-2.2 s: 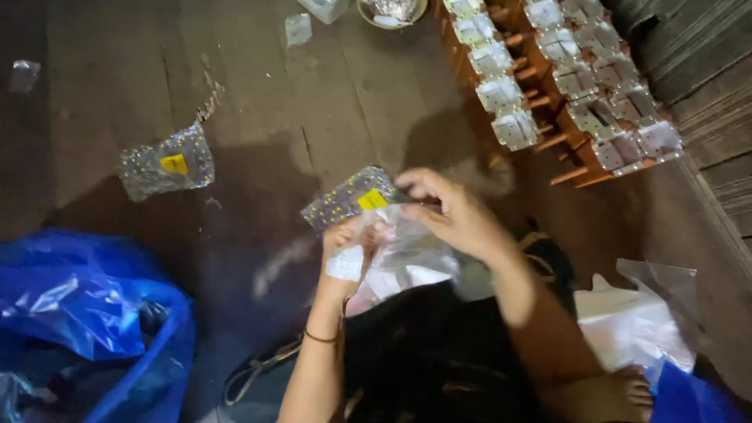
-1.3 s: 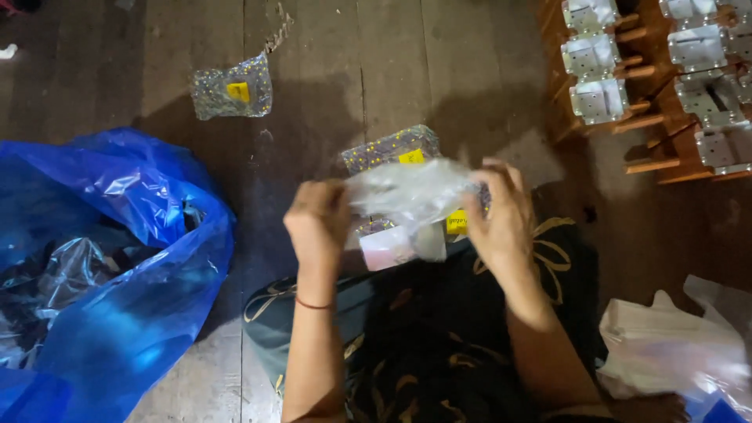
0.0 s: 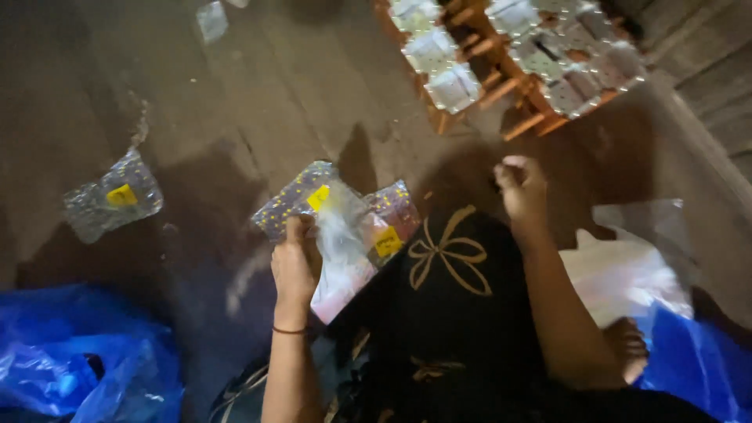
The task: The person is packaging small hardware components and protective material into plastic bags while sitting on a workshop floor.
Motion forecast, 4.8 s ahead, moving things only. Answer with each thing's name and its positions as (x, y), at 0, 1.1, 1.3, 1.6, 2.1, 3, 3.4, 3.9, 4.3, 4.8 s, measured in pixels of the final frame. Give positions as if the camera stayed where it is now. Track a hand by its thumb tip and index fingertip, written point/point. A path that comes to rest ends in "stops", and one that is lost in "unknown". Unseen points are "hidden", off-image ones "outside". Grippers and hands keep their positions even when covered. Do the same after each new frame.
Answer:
clear plastic bag: (341, 235) (250, 237) (250, 237) (258, 172) (300, 34) (280, 99) (287, 44) (272, 1) outside outside
flat yellow-dotted plastic wrapper: (296, 200) (520, 211) (543, 192) stops
shiny bag packet with yellow label: (388, 223) (464, 275) (425, 279) stops
white bag pack marked 60: (341, 294) (413, 256) (440, 244) stops
left hand: (311, 233)/(309, 226) (236, 264)/(238, 269) (241, 256)/(239, 261) (254, 175)/(256, 172) (302, 59)/(300, 46) (299, 112)/(272, 100) (322, 69)/(318, 60) (255, 29)/(261, 17) outside outside
right hand: (500, 165)/(509, 160) (456, 214)/(484, 205) (436, 177)/(458, 167) (380, 132)/(390, 115) (386, 123)/(394, 106) (386, 169)/(397, 154) (376, 171)/(395, 183) (353, 125)/(372, 122) outside (308, 87)/(329, 91)

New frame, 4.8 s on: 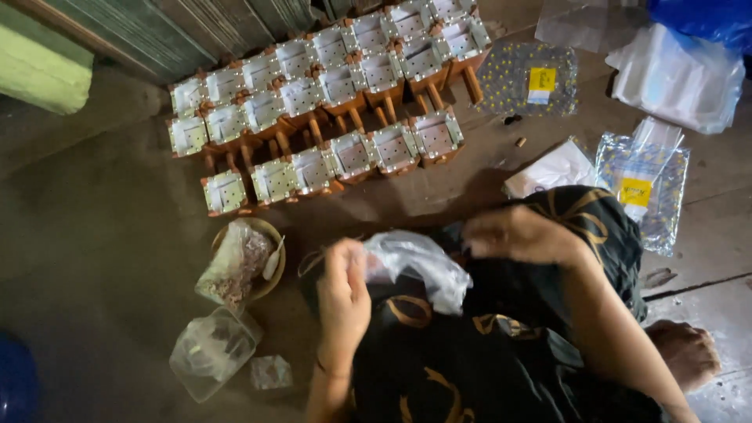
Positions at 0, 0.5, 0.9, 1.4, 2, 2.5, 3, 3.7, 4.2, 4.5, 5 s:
clear plastic bag: (414, 264) (425, 253) (419, 254) (437, 232) (400, 230) (384, 209) (377, 230) (382, 227) (357, 239) (353, 237) (390, 269)
wooden block with metal top and handle: (437, 135) (443, 158) (454, 190) (454, 190) (459, 213) (488, 235) (454, 245) (435, 262) (417, 250) (392, 260) (439, 258)
left hand: (354, 259)/(359, 252) (387, 258)/(392, 245) (411, 240)/(403, 238) (402, 247)/(396, 237) (383, 248)/(372, 203) (414, 247)/(400, 193) (404, 272)/(392, 216) (362, 267)/(359, 255) (360, 257)/(370, 264) (352, 261)/(361, 268) (370, 249)/(382, 247)
right hand: (474, 252)/(463, 237) (461, 158)/(461, 138) (496, 171)/(484, 165) (458, 163)/(435, 140) (472, 215)/(465, 191) (524, 262)/(532, 222) (474, 264)/(482, 248) (455, 262)/(464, 266) (433, 257)/(438, 259) (418, 251)/(413, 245) (462, 257)/(474, 257)

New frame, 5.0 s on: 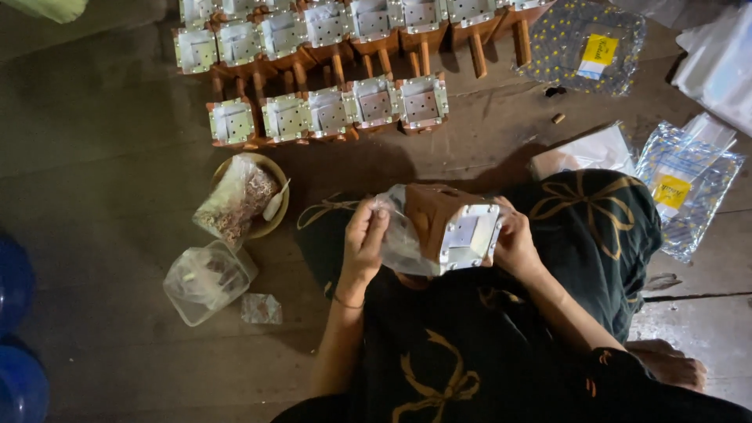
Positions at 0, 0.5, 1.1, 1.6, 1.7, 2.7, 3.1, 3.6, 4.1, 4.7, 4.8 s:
clear plastic bag: (399, 233) (372, 228) (400, 207) (433, 187) (434, 187) (465, 179) (454, 178) (452, 188) (450, 189) (442, 184) (443, 185)
wooden block with metal top and handle: (452, 229) (441, 222) (412, 219) (438, 193) (440, 190) (464, 182) (458, 188) (454, 192) (452, 194) (442, 186) (444, 187)
left hand: (383, 208)/(395, 208) (350, 236)/(355, 237) (374, 223)/(384, 223) (405, 188)/(415, 195) (405, 188)/(411, 194) (426, 161)/(428, 157) (445, 172)/(445, 152) (445, 174)/(435, 153) (437, 180)/(446, 154) (409, 180)/(414, 178) (409, 183)/(415, 180)
right hand: (474, 230)/(486, 232) (462, 227)/(465, 225) (446, 211)/(447, 205) (463, 186)/(461, 186) (463, 187)/(478, 170) (506, 153)/(507, 152) (455, 149)/(449, 152) (466, 160)/(461, 161) (455, 182)/(450, 172) (483, 178)/(483, 178) (482, 182)/(486, 180)

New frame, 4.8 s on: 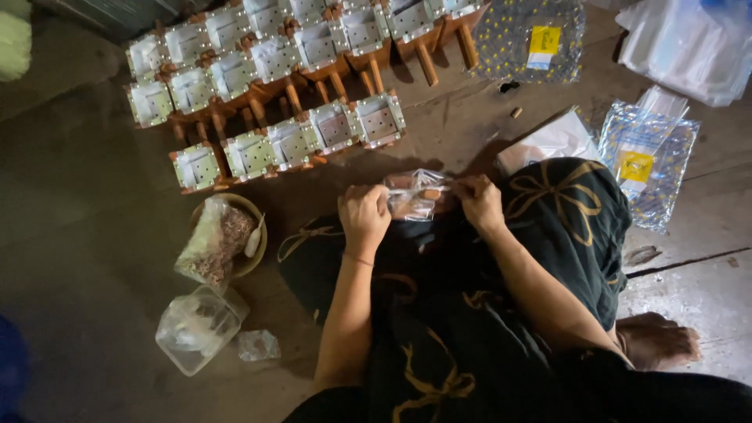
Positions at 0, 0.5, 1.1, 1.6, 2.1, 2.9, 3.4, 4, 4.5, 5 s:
clear plastic bag: (415, 195) (421, 193) (421, 189) (413, 195) (421, 183) (416, 189) (425, 182) (428, 185) (420, 185) (421, 187)
wooden block with metal top and handle: (415, 197) (422, 198) (423, 196) (417, 200) (423, 192) (422, 196) (427, 191) (431, 194) (424, 190) (424, 193)
left hand: (380, 198)/(385, 195) (406, 183)/(406, 177) (405, 192)/(398, 160) (392, 175)/(387, 162) (413, 180)/(408, 172) (401, 181)/(400, 176) (414, 176)/(408, 174) (418, 173)/(417, 173) (405, 173)/(395, 153) (405, 173)/(400, 155)
right hand: (453, 185)/(457, 183) (420, 164)/(422, 163) (416, 172)/(414, 165) (414, 180)/(410, 169) (414, 170)/(417, 173) (455, 184)/(457, 189) (422, 159)/(437, 157) (405, 168)/(409, 160) (413, 172)/(410, 173) (418, 172)/(423, 167)

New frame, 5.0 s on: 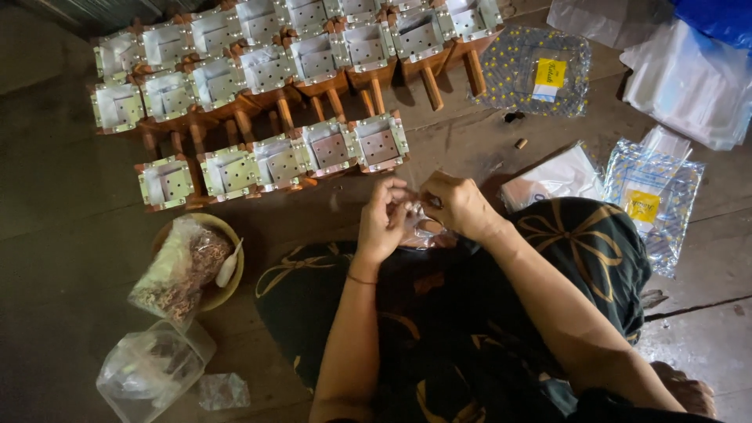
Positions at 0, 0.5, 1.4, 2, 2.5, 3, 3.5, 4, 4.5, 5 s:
clear plastic bag: (423, 221) (426, 217) outside (729, 294) stops
wooden block with metal top and handle: (425, 228) (428, 223) (731, 250) (710, 297) stops
clear plastic bag: (593, 18) (593, 18) (593, 18) (593, 18) (593, 18) (613, 37) (580, 90) (463, 205) (463, 234) (429, 244)
left hand: (407, 206)/(403, 186) (402, 205)/(400, 193) (403, 207)/(405, 204) (412, 210)/(412, 205) (418, 215)/(416, 207) (428, 215)/(427, 205) (456, 199)/(484, 191) (446, 237)/(433, 229) (428, 228)/(428, 238) (437, 256)/(431, 252)
right hand: (421, 205)/(426, 200) (444, 203)/(443, 201) outside (675, 196)/(695, 190) (652, 72)/(683, 45) (630, 79)/(625, 82) (549, 197)/(565, 167) (511, 205)/(523, 206) (487, 227)/(548, 198) (451, 245)/(459, 250)

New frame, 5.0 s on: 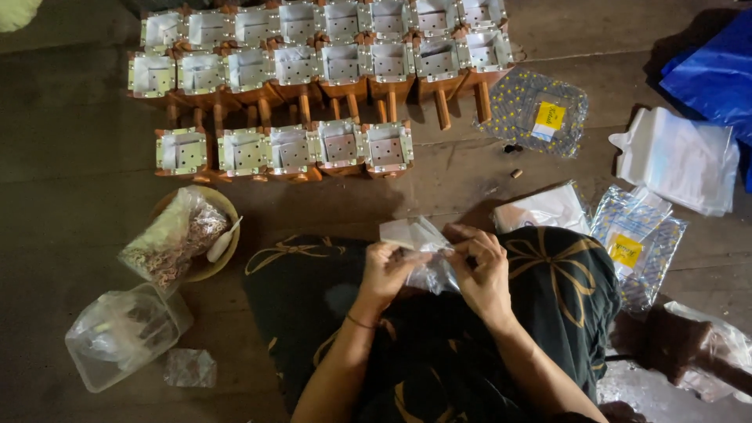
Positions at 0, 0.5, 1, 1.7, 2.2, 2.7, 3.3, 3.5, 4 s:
clear plastic bag: (421, 249) (432, 239) (444, 228) (410, 246) (405, 257) (397, 237) (363, 226) (377, 210) (405, 201)
wooden block with metal top and handle: (388, 148) (388, 148) (388, 148) (389, 164) (387, 196) (421, 174) (425, 247) (411, 241) (415, 230)
left hand: (427, 260)/(422, 256) (388, 233)/(397, 223) (350, 229)/(363, 229) (374, 271)/(379, 274) (362, 281)/(378, 278) (364, 261)/(358, 222) (388, 259)/(388, 204) (381, 261)/(389, 208) (374, 228)/(379, 222)
right hand: (442, 250)/(449, 256) (440, 260)/(464, 230) (518, 235)/(503, 247) (414, 177)/(395, 169) (449, 159)/(409, 157) (457, 183)/(462, 174) (446, 241)/(449, 244) (450, 241)/(452, 233) (469, 238)/(461, 233)

